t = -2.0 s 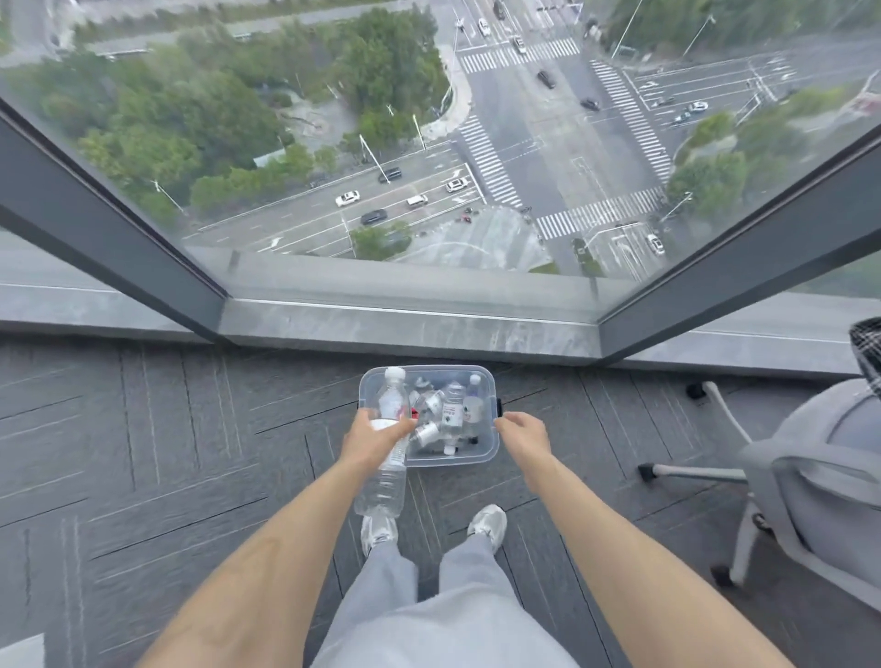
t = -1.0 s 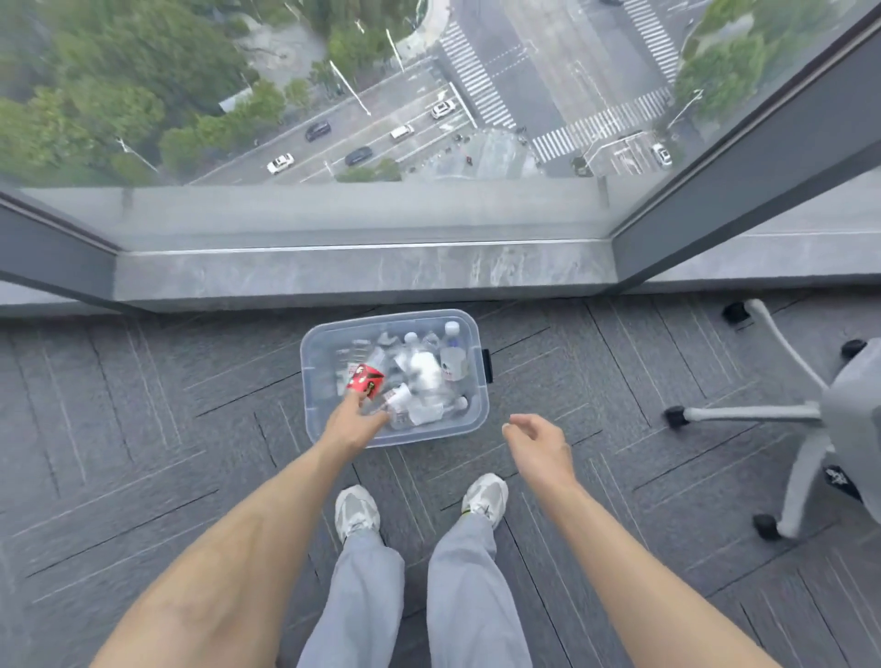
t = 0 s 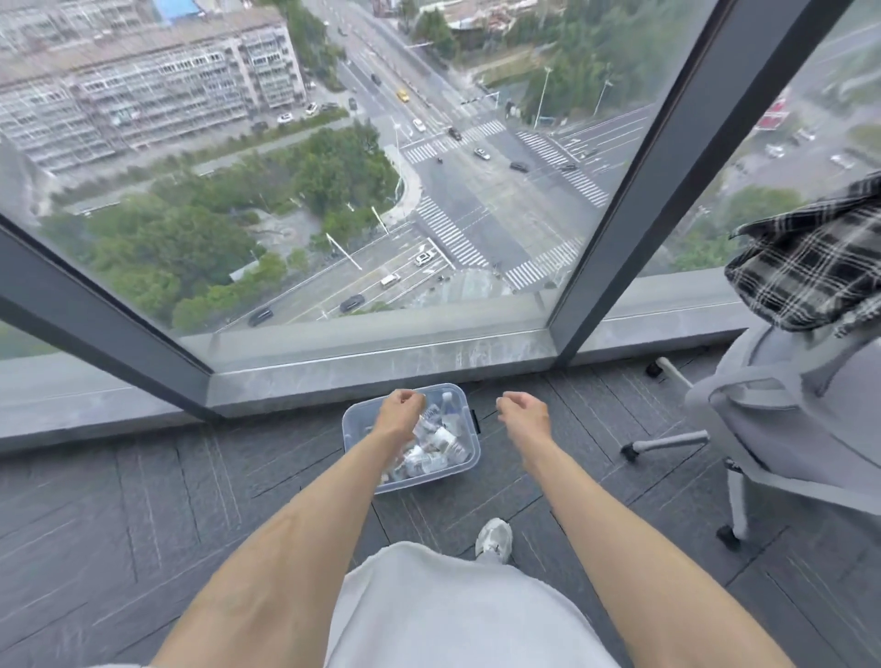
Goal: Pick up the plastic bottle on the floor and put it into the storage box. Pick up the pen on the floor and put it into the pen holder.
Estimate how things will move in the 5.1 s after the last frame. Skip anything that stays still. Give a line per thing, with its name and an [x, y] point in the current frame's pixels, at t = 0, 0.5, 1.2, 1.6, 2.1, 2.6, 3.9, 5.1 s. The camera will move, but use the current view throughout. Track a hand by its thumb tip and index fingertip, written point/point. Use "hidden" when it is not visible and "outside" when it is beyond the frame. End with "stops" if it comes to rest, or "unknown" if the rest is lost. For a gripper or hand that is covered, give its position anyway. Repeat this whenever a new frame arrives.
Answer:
left hand: [420, 398]/[424, 400] [495, 418]/[500, 424] outside outside outside outside outside outside
right hand: [500, 402]/[498, 398] [564, 454]/[566, 444] outside outside outside outside outside outside

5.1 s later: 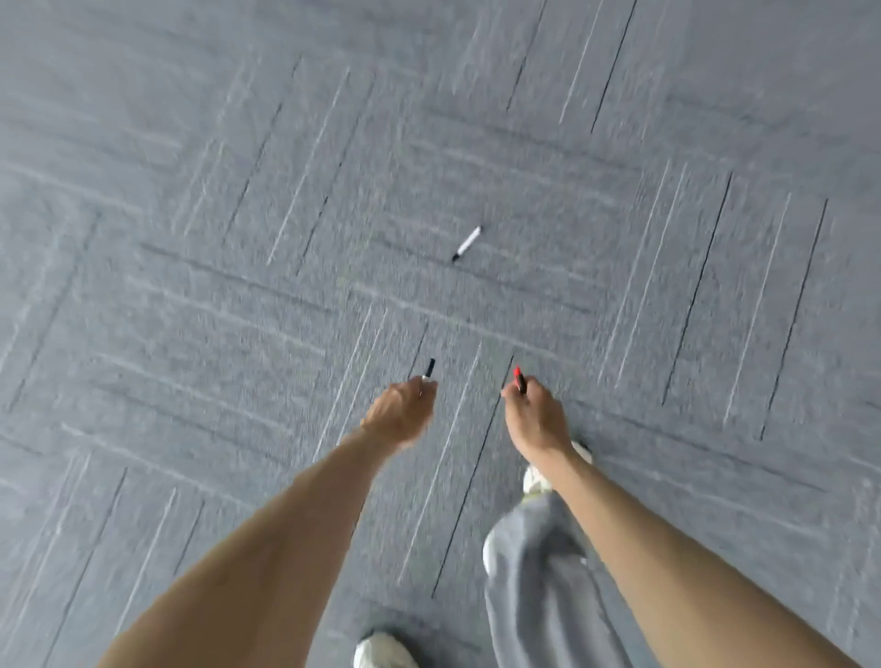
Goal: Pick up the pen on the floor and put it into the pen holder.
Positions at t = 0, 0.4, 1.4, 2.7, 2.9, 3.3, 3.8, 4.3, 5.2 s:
pair of red-capped and black-capped pens: [520, 384] [581, 302] [613, 297] hidden hidden hidden hidden hidden hidden
white pen with black cap: [427, 376] [461, 267] [514, 247] hidden hidden hidden hidden hidden hidden
white pen with black cap: [467, 244] [467, 244] [514, 260] hidden hidden hidden hidden hidden hidden
left hand: [430, 375]/[426, 406] [460, 273]/[461, 279] [520, 254]/[515, 245] unknown
right hand: [513, 381]/[507, 400] [572, 299]/[558, 317] [610, 292]/[592, 306] unknown

